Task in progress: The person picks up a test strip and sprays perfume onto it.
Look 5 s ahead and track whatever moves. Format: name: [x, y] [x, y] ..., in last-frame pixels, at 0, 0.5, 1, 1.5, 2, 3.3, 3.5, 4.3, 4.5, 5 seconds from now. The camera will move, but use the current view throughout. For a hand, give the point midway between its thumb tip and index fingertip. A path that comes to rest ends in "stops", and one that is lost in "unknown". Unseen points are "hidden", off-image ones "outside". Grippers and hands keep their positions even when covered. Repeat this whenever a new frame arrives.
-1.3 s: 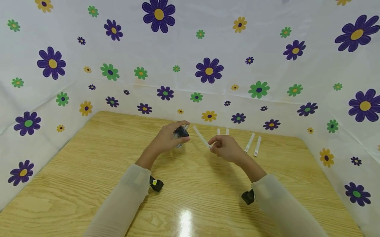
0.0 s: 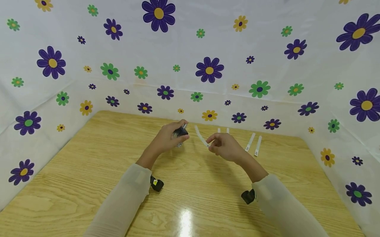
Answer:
white paper test strip: [201, 138] [200, 137] [200, 137] [200, 137] [203, 136] [210, 136] [210, 136] stops
right hand: [208, 145] [208, 146] [208, 146] [208, 146] [212, 144] [212, 136] [212, 138] [212, 140] [213, 138] [225, 138]

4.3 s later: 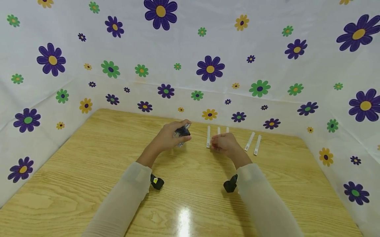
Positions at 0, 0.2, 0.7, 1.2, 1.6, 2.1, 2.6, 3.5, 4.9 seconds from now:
white paper test strip: [257, 145] [257, 145] [257, 145] [257, 145] [257, 145] [258, 144] [258, 144] [258, 143] [229, 139]
right hand: [212, 139] [213, 137] [225, 137] [243, 140] [252, 145] [255, 146] [254, 149] [256, 148] [232, 144]

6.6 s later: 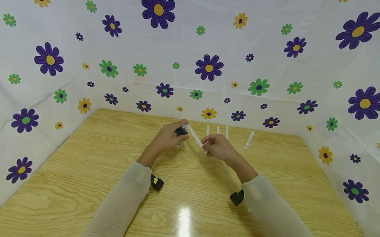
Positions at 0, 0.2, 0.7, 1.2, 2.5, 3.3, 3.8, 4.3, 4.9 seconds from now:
right hand: [202, 144] [202, 143] [201, 143] [202, 143] [202, 142] [202, 136] [202, 140] [202, 140] [219, 139]

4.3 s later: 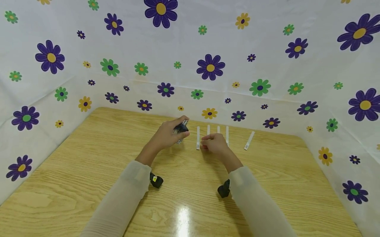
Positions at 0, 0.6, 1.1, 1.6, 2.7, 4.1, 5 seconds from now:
white paper test strip: [249, 140] [249, 140] [249, 140] [250, 139] [242, 138] [238, 136] [212, 135]
right hand: [203, 140] [219, 139] [241, 140] [245, 142] [247, 145] [243, 143] [219, 144]

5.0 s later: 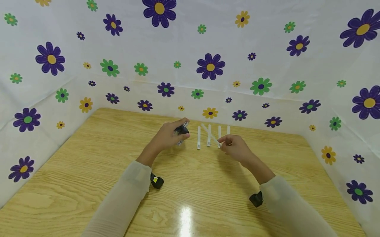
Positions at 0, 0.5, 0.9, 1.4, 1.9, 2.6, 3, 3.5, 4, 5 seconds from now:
dark glass perfume bottle: [181, 132] [181, 133] [181, 134] [181, 133] [181, 134] [182, 132] [180, 129] [176, 130] [175, 133] [172, 135]
white paper test strip: [211, 135] [200, 136] [199, 137] [202, 137] [200, 136] [200, 136] [199, 131] [195, 130] [193, 131] [191, 134]
left hand: [192, 128] [193, 129] [192, 131] [192, 130] [192, 131] [192, 128] [190, 125] [186, 126] [184, 131] [179, 132]
right hand: [219, 144] [210, 146] [209, 146] [210, 146] [209, 146] [209, 145] [206, 140] [199, 136] [195, 136] [192, 135]

